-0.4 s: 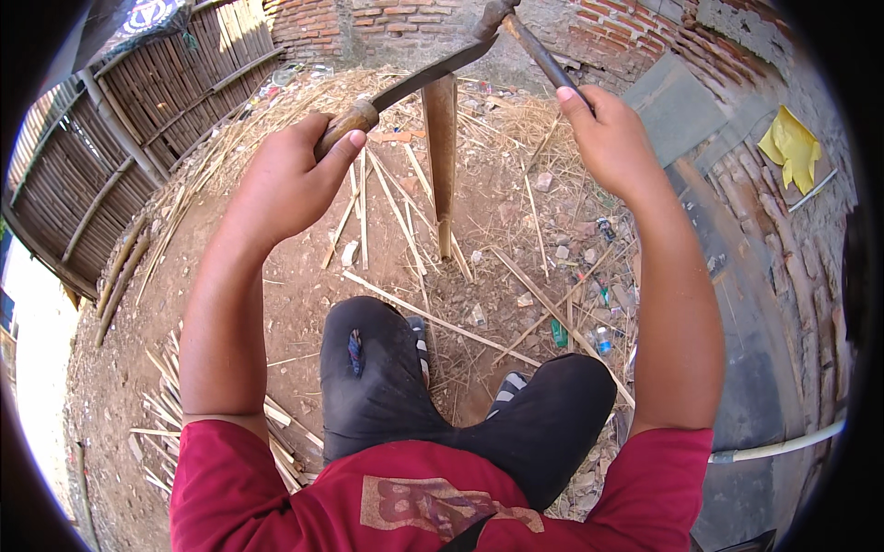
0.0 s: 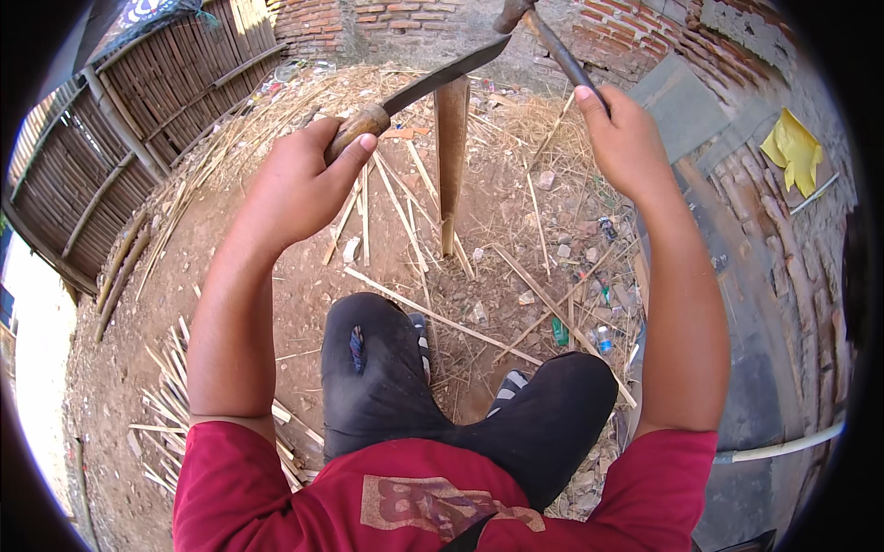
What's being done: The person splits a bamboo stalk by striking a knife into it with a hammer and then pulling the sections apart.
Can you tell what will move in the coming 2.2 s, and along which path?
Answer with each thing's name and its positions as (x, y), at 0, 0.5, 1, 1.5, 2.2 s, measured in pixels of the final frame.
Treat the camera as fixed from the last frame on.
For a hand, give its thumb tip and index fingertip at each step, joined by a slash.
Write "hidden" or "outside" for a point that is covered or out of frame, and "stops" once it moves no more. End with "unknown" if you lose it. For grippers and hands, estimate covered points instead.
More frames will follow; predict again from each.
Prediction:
knife with wooden handle: (412, 92) (420, 98) (425, 104) (419, 119) (411, 116)
hammer with black grip: (552, 46) (607, 25) (585, 52) (552, 75) (565, 80)
left hand: (370, 141)/(347, 152) (377, 148)/(350, 163) (382, 153)/(356, 173) (380, 162)/(356, 177) (373, 151)/(339, 165)
right hand: (584, 84)/(596, 112) (602, 71)/(603, 97) (588, 89)/(592, 114) (584, 109)/(592, 138) (583, 125)/(585, 149)

